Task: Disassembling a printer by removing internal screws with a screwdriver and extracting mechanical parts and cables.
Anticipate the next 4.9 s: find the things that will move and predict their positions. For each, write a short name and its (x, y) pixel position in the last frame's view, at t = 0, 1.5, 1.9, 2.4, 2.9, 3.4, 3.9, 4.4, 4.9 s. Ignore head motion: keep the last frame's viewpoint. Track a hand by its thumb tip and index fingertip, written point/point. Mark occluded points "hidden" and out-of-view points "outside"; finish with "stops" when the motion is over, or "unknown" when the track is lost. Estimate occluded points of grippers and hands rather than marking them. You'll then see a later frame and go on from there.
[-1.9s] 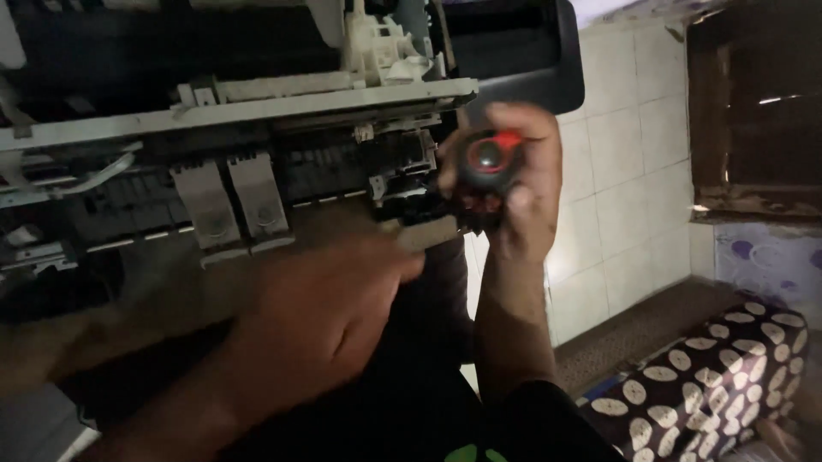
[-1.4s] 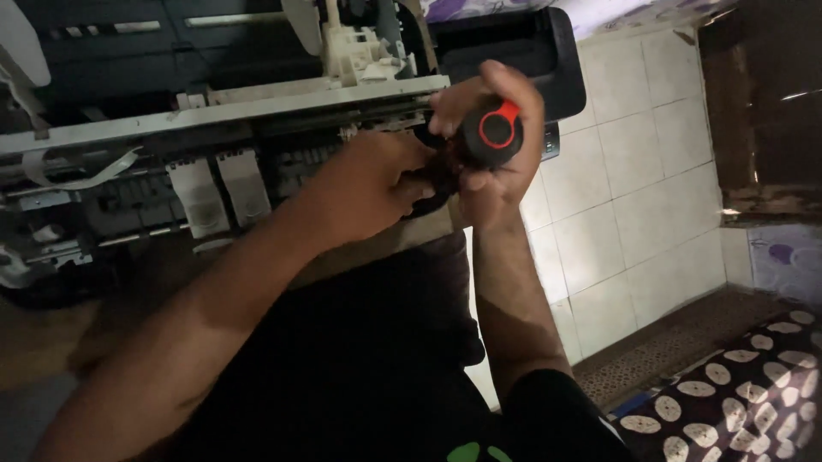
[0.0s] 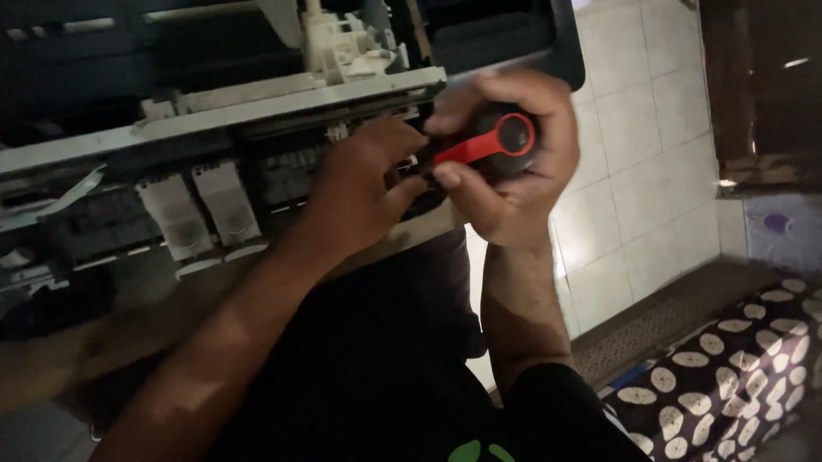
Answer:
black and red multi-bit screwdriver: (485, 145) (482, 149) (492, 156) (485, 146) (472, 155) (483, 139) (470, 136) (490, 144) (489, 152)
right hand: (439, 162)/(483, 85) (449, 173)/(497, 65) (454, 145)/(505, 75) (444, 145)/(522, 53) (430, 173)/(507, 55) (436, 156)/(548, 42) (424, 165)/(491, 48) (448, 171)/(511, 60) (459, 163)/(484, 109)

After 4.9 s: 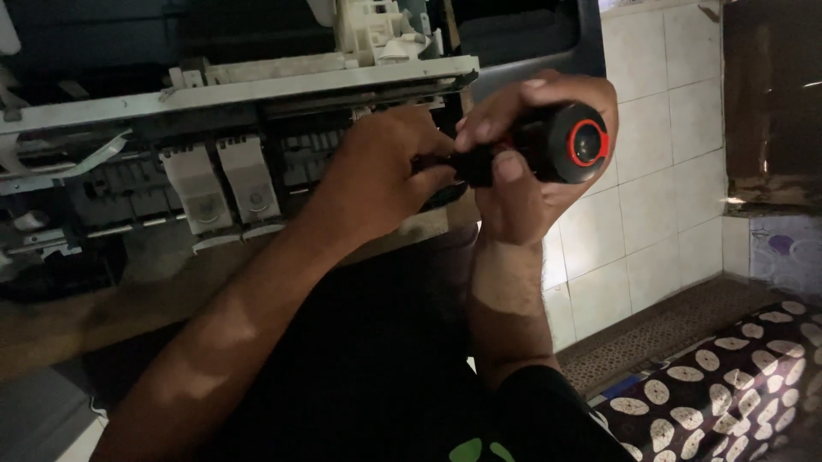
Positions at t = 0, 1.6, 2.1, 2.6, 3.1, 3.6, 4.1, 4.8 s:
black and red multi-bit screwdriver: (537, 146) (629, 228) (590, 213) (552, 225) (544, 225) (541, 231) (554, 235) (382, 387)
left hand: (455, 177)/(460, 165) (168, 362)/(169, 345) outside outside outside outside outside (320, 420)/(301, 338)
right hand: (506, 155)/(534, 101) (664, 241)/(686, 191) (602, 178)/(609, 199) (543, 183)/(576, 236) (594, 213)/(567, 180) (588, 221)/(574, 189) (600, 229)/(612, 169) (464, 406)/(384, 360)

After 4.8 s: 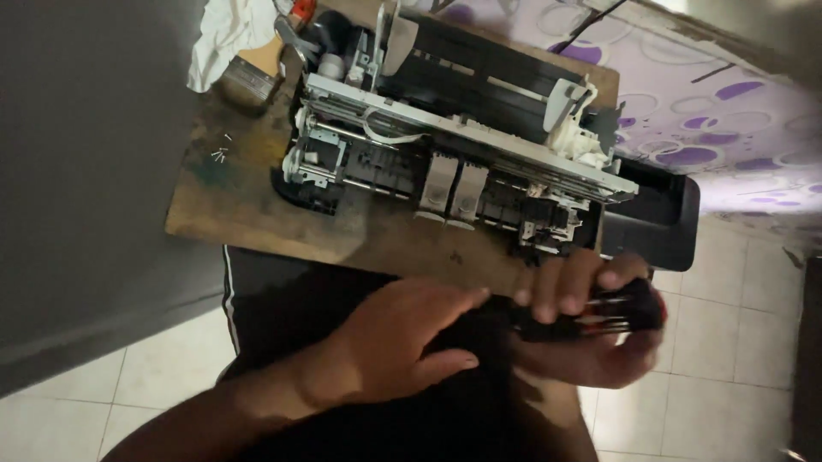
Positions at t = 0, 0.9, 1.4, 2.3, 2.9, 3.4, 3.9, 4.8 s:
black and red multi-bit screwdriver: (593, 312) (470, 304) (442, 318) (519, 280) (621, 274) (660, 277) (606, 357) (537, 343)
opened printer chassis: (452, 131) (452, 131) (452, 131) (452, 131) (452, 131) (445, 144) (519, 193) (541, 213)
left hand: (472, 357)/(484, 294) (417, 253)/(427, 261) (415, 269)/(429, 272) (414, 225)/(403, 194) (400, 208)/(395, 179) (316, 177)/(293, 155) (406, 345)/(405, 306) (399, 198)/(407, 205)
right hand: (655, 335)/(608, 292) (504, 321)/(481, 251) (456, 330)/(414, 265) (533, 297)/(521, 235) (614, 289)/(614, 223) (658, 280)/(664, 243) (594, 358)/(605, 328) (507, 350)/(530, 331)

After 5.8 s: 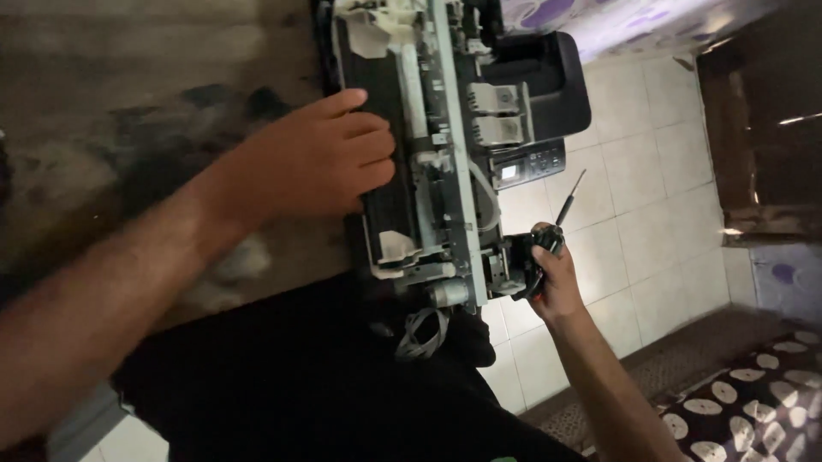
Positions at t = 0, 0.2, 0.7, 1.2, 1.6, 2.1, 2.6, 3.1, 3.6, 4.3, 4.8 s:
black and red multi-bit screwdriver: (542, 254) (544, 227) (489, 115) (470, 84) (527, 154) (616, 182) (520, 213) (532, 137) (474, 103) (431, 130) (431, 130)
opened printer chassis: (437, 128) (403, 139) (230, 155) (212, 148) (207, 141) (227, 123) (217, 121) stops
left hand: (363, 195)/(386, 169) (349, 174)/(350, 190) (315, 241)/(291, 225) (299, 228)/(269, 207) (294, 227)/(251, 201) (300, 227)/(253, 200) (402, 264)/(375, 192) (442, 219)/(435, 229) (417, 159)/(401, 162) (391, 165)/(370, 177) (402, 164)/(394, 169)
right hand: (534, 247)/(534, 238) (531, 217)/(538, 206) (470, 106)/(481, 94) (447, 78)/(456, 56) (517, 173)/(529, 102) (613, 210)/(650, 151) (526, 242)/(529, 189) (574, 146)/(599, 42) (457, 135)/(506, 13) (401, 151)/(425, 65) (397, 152)/(423, 70)

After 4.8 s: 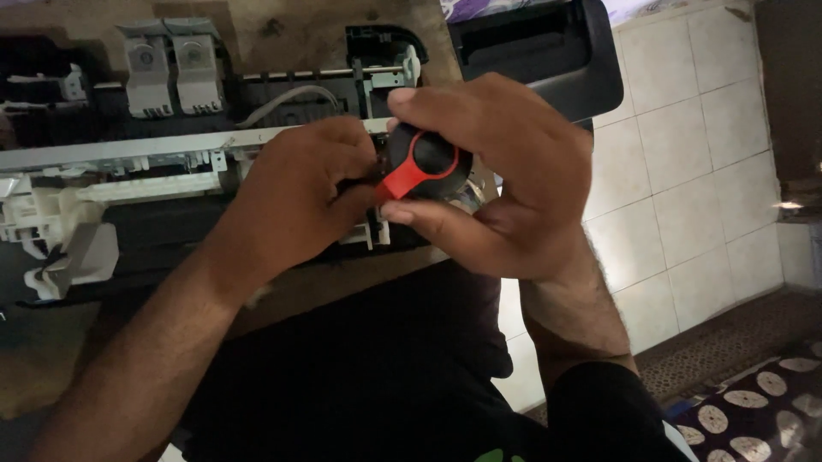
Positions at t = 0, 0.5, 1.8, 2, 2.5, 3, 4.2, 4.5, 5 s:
black and red multi-bit screwdriver: (424, 162) (410, 163) (423, 186) (419, 197) (418, 189) (405, 177) (453, 155) (417, 156) (428, 182)
left hand: (399, 191)/(390, 196) (404, 189)/(394, 197) (389, 198)/(388, 199) (390, 197)/(397, 198) (391, 192)/(392, 199) (384, 191)/(372, 210) (400, 189)/(398, 180) (386, 187)/(391, 178) (406, 199)/(401, 171)
right hand: (377, 206)/(401, 111) (371, 204)/(391, 114) (379, 222)/(390, 144) (383, 227)/(384, 159) (382, 220)/(379, 155) (344, 225)/(368, 144) (426, 198)/(410, 168) (402, 207)/(357, 116) (468, 132)/(387, 147)

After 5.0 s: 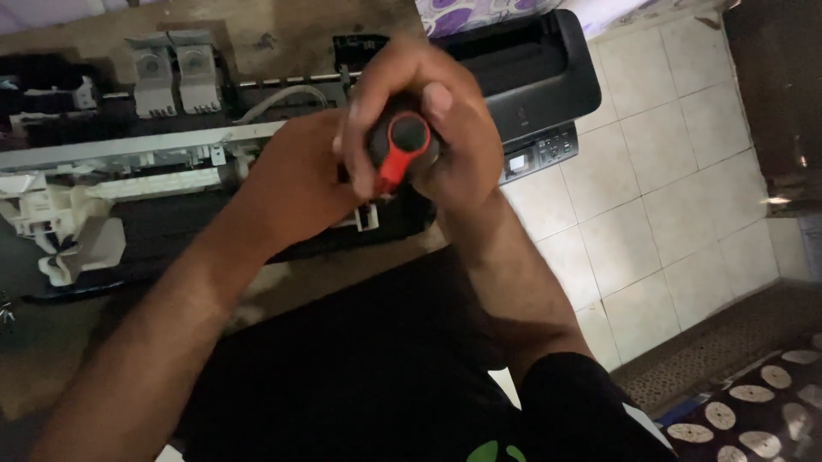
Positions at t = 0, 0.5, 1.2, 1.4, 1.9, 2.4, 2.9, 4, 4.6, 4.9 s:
black and red multi-bit screwdriver: (402, 144) (421, 147) (412, 143) (409, 121) (398, 127) (408, 134) (411, 149) (385, 117) (403, 127) (387, 138)
left hand: (393, 188)/(388, 163) (377, 169)/(345, 176) (381, 179)/(378, 177) (374, 173)/(363, 177) (366, 176)/(355, 188) (360, 166)/(360, 183) (364, 175)/(354, 186) (366, 170)/(365, 187) (383, 183)/(391, 167) (366, 171)/(363, 176)
right hand: (431, 92)/(366, 117) (345, 158)/(390, 96) (353, 154)/(357, 56) (345, 141)/(391, 15) (320, 153)/(398, 12) (328, 155)/(415, 3) (320, 175)/(394, 25) (330, 153)/(373, 17) (358, 158)/(367, 35) (316, 177)/(370, 33)

